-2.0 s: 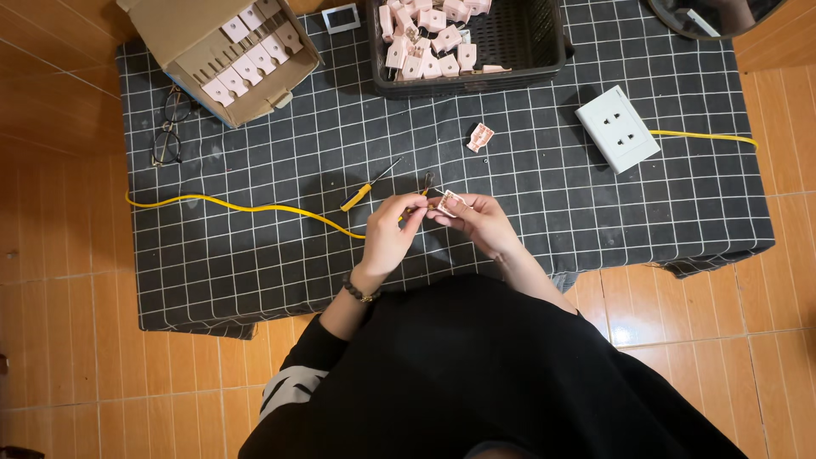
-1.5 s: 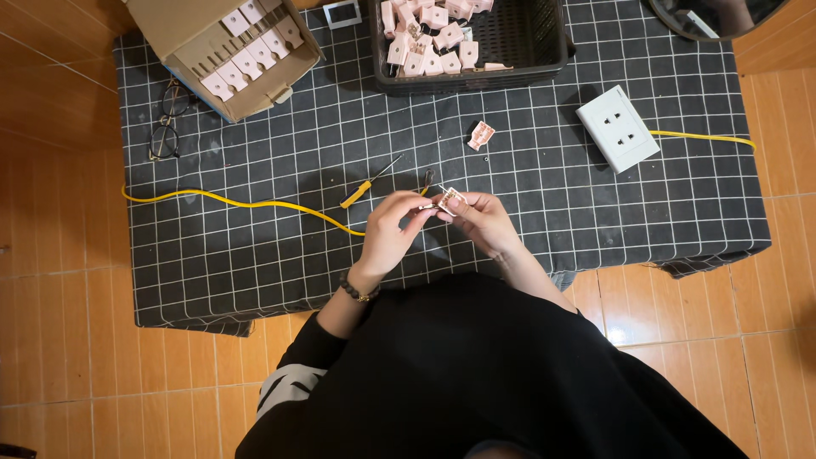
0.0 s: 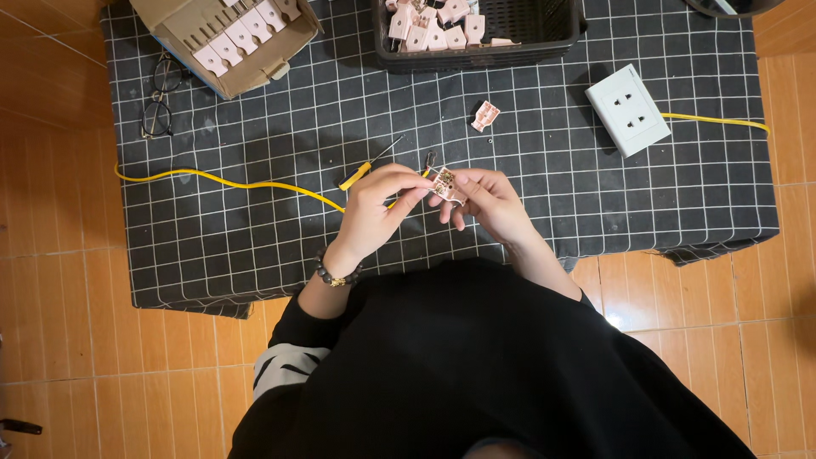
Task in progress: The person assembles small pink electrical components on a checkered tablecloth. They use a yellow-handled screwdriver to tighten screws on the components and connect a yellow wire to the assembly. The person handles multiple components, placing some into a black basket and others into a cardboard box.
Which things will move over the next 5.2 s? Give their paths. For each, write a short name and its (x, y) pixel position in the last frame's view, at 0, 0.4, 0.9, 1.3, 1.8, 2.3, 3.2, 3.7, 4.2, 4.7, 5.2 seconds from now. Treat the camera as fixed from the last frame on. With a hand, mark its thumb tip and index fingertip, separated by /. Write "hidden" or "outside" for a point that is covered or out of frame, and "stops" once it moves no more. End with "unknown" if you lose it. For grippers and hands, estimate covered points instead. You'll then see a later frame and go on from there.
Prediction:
yellow-handled screwdriver: (369, 166) (369, 166) (369, 166) (369, 166) (368, 161) (369, 163) (401, 204) (402, 201) (414, 198) (420, 195) (420, 188)
pink plug body with metal prongs: (447, 186) (450, 187) (446, 192) (445, 190) (457, 181) (463, 174) stops
left hand: (424, 187)/(432, 185) (425, 188)/(434, 184) (425, 191)/(431, 184) (426, 189)/(431, 182) (370, 181)/(369, 160) (355, 167)/(355, 156) (397, 215)/(394, 204) (400, 212)/(395, 201) (428, 213)/(411, 196) (423, 206)/(434, 195) (431, 200)/(417, 170)
right hand: (457, 176)/(433, 176) (440, 196)/(431, 182) (435, 202)/(428, 191) (438, 194)/(429, 189) (449, 182)/(445, 185) (456, 175)/(452, 174) (455, 182)/(452, 170) stops

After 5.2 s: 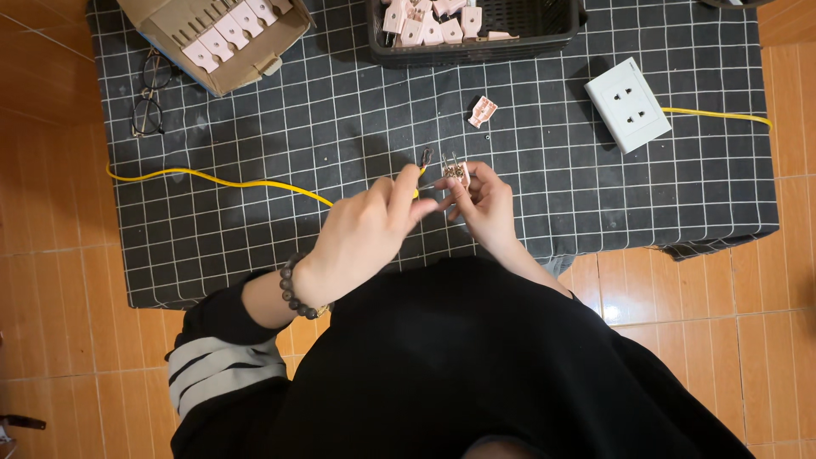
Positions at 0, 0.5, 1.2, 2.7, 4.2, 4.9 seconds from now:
yellow-handled screwdriver: (416, 193) (419, 197) (330, 151) (338, 161) stops
pink plug body with metal prongs: (454, 173) (455, 174) (494, 122) (506, 167) (466, 170) (464, 174)
pink plug cover: (482, 111) (482, 111) (482, 111) (471, 140) (442, 180) (439, 188)
left hand: (428, 203)/(413, 173) (419, 209)/(430, 204) (332, 152)/(330, 143) (462, 136)/(465, 138) (445, 204)/(436, 157) (441, 207)/(438, 166)
right hand: (450, 180)/(450, 169) (449, 178)/(450, 167) (481, 115)/(481, 117) (510, 165)/(493, 169) (466, 166)/(451, 170) (463, 169)/(448, 173)

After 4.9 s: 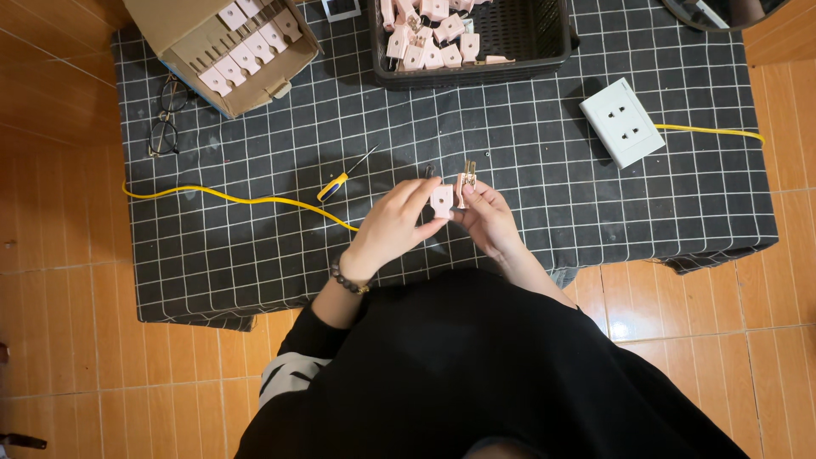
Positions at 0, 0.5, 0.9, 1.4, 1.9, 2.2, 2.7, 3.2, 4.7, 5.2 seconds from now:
pink plug body with metal prongs: (465, 187) (459, 186) (457, 195) (456, 196) (454, 200) (453, 199) (468, 195) (497, 199) (444, 191) (458, 185)
pink plug cover: (441, 200) (445, 199) (450, 200) (454, 197) (453, 202) (452, 201) (467, 197) (495, 202) (444, 193) (458, 187)
left hand: (443, 219)/(440, 179) (447, 216)/(447, 177) (448, 214)/(453, 179) (446, 218)/(456, 183) (450, 220)/(453, 186) (449, 219)/(450, 185) (461, 216)/(461, 173) (503, 199)/(511, 184) (434, 185)/(419, 178) (364, 176)/(361, 157)
right hand: (464, 183)/(450, 186) (459, 190)/(445, 182) (463, 192)/(443, 187) (445, 206)/(441, 192) (448, 209)/(444, 186) (449, 208)/(442, 185) (458, 200)/(453, 188) (482, 208)/(482, 206) (435, 205)/(438, 181) (452, 193)/(452, 186)

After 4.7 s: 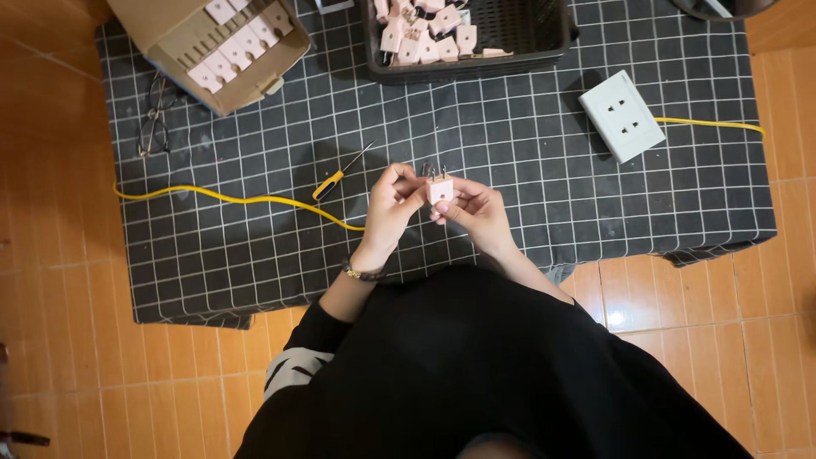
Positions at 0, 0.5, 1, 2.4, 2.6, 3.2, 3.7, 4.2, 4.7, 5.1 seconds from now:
yellow-handled screwdriver: (340, 175) (346, 167) (368, 182) (425, 219) (424, 220) (417, 222) (410, 221) (412, 218) stops
pink plug body with metal prongs: (441, 191) (455, 185) (494, 169) (490, 177) (488, 179) (478, 186) stops
pink plug cover: (441, 194) (455, 186) (492, 170) (489, 178) (485, 180) (474, 187) stops
left hand: (431, 186)/(415, 178) (360, 177)/(356, 158) (358, 176)/(356, 171) (416, 222)/(418, 216) (414, 223)/(416, 219) (413, 232)/(422, 230) (404, 224)/(401, 204) (409, 220)/(406, 199) (413, 222)/(416, 198) (417, 223)/(409, 190)
right hand: (432, 206)/(434, 181) (449, 193)/(449, 185) (485, 178)/(487, 175) (476, 189)/(494, 187) (472, 191)/(491, 190) (464, 196)/(483, 192) stops

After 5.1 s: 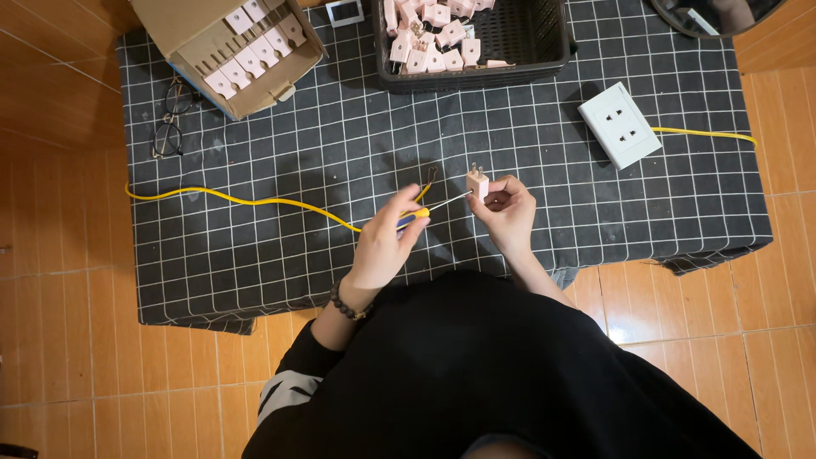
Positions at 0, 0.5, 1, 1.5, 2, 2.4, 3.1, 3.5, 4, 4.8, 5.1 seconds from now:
yellow-handled screwdriver: (422, 213) (421, 213) (422, 212) (424, 214) (424, 210) (422, 209) (423, 214) (427, 206) (380, 178) stops
pink plug body with metal prongs: (478, 185) (477, 184) (477, 185) (478, 184) (477, 183) (475, 182) (475, 183) (471, 181) (463, 178) (240, 40) (229, 27)
pink plug cover: (476, 186) (473, 186) (474, 187) (475, 185) (473, 184) (471, 183) (472, 185) (467, 182) (462, 178) (240, 40) (229, 27)
left hand: (425, 219)/(417, 186) (416, 216)/(417, 188) (422, 216)/(414, 182) (418, 217)/(411, 184) (419, 213)/(420, 186) (419, 213)/(421, 187) (424, 219)/(428, 202) (421, 218)/(434, 203) (382, 182)/(381, 171) (244, 28)/(231, 2) (226, 19)/(228, 9)
right hand: (466, 195)/(483, 191) (464, 196)/(482, 192) (467, 195)/(483, 190) (468, 194)/(484, 189) (468, 195)/(484, 188) (464, 193)/(483, 187) (464, 195)/(481, 187) (461, 192)/(478, 185) (453, 188)/(468, 173) (434, 193)/(430, 189) (433, 195)/(429, 191)

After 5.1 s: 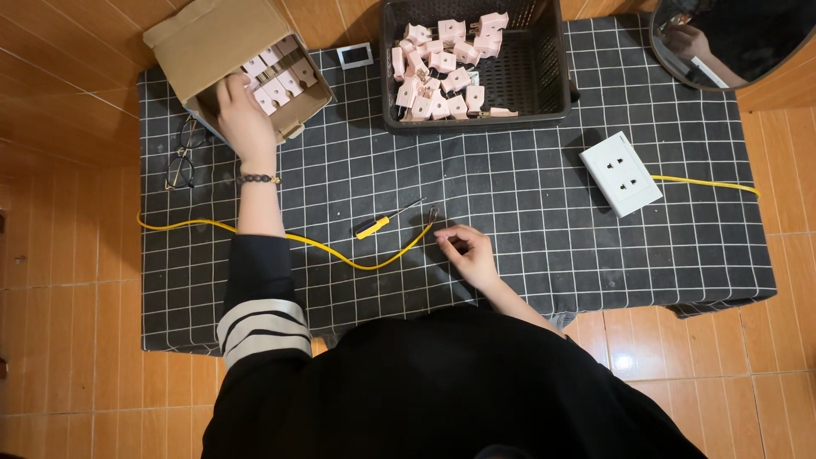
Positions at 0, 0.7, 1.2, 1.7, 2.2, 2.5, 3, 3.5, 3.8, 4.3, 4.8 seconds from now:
yellow-handled screwdriver: (386, 219) (386, 219) (386, 219) (386, 219) (386, 219) (386, 219) (386, 219) (384, 222) (383, 223) (401, 220) (426, 222)
whole pink two-pin plug: hidden hidden hidden hidden hidden (462, 49) (470, 188) (455, 215) (473, 193) stops
left hand: (244, 72)/(246, 63) (235, 73)/(222, 45) (327, 90)/(323, 62) (450, 72)/(464, 71) (468, 59)/(471, 48) (460, 50)/(470, 61) (465, 186)/(472, 180) (405, 229)/(415, 221) (375, 230)/(378, 217) (400, 226)/(399, 212) (425, 231)/(425, 217)
right hand: (436, 236)/(432, 233) (436, 235)/(432, 231) (435, 232)/(431, 229) (436, 229)/(431, 226) (435, 227)/(430, 224) (436, 226)/(430, 223) (467, 214)/(446, 213) (464, 212)/(447, 202) (483, 193)/(465, 185) (485, 190)/(466, 177) (480, 195)/(463, 177)

